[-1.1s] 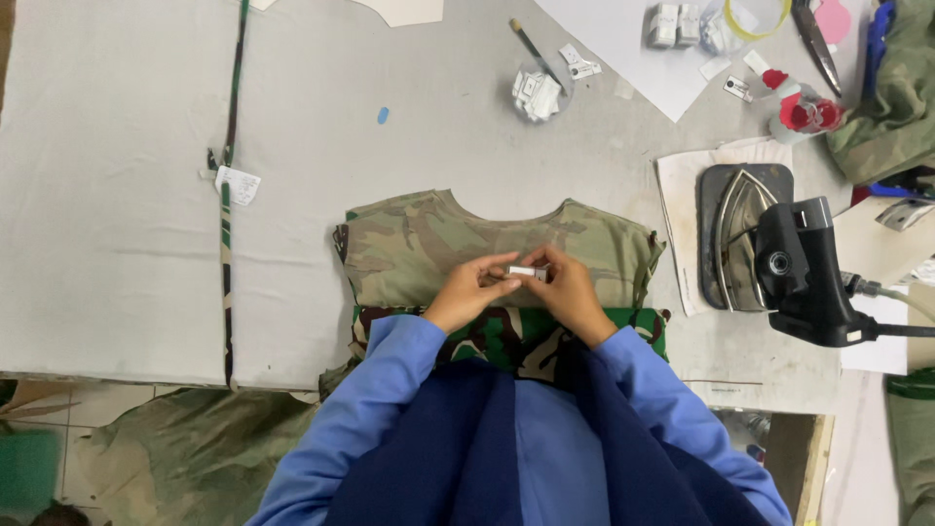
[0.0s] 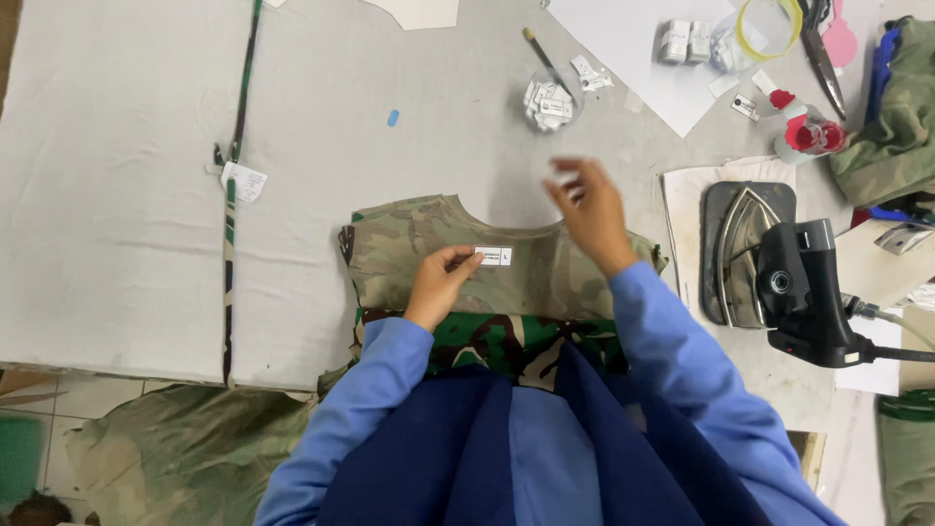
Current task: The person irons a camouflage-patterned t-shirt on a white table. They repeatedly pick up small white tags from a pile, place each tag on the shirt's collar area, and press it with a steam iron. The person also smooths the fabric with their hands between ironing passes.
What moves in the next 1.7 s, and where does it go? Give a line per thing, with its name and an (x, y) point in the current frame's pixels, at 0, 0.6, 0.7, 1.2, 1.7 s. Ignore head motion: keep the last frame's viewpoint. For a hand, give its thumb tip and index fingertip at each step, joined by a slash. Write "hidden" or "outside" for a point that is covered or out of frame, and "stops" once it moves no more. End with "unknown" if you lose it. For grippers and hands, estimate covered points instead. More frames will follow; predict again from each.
small white printed tag: (494, 256) (507, 268) stops
left hand: (482, 258)/(478, 253) (483, 268)/(431, 218) (488, 271)/(432, 214) (488, 273)/(433, 213) (404, 240)/(380, 209)
right hand: (545, 190)/(549, 169) (521, 275)/(552, 265) (519, 274)/(551, 265) (518, 274)/(552, 265) (800, 226)/(822, 240)

